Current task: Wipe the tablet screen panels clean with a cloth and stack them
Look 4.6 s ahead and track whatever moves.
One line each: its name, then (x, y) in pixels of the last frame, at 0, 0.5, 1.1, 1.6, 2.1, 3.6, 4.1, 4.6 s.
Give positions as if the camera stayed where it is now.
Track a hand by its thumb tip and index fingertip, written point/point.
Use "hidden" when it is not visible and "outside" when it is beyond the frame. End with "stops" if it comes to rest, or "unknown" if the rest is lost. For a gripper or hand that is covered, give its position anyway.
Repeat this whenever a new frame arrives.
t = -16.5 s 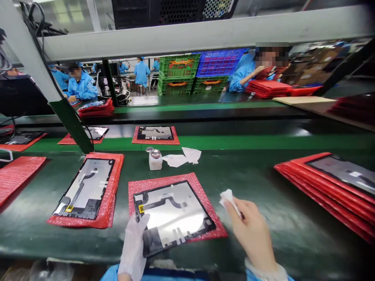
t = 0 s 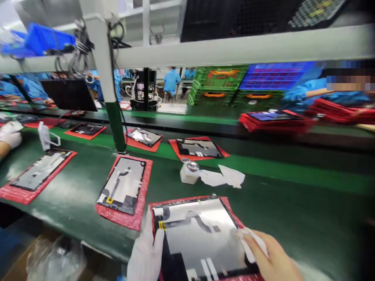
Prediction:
white wiping cloth: hidden (239, 255) (209, 231) (184, 229) (204, 250) (308, 236) (205, 280) (182, 246)
tablet screen panel: (199, 238) (205, 241) (213, 242) (213, 240) (213, 244) (231, 264) (223, 252) (217, 243)
red bubble-wrap sleeve: (202, 238) (218, 262) (221, 256) stops

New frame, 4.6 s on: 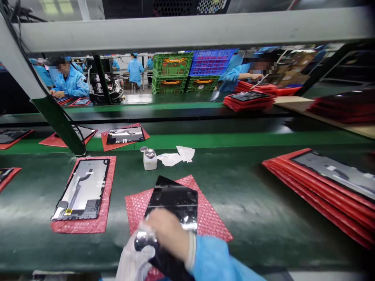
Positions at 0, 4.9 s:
white wiping cloth: (145, 229) (166, 241)
tablet screen panel: (173, 215) (341, 177)
right hand: (152, 209)/(153, 213) (175, 229)/(167, 226)

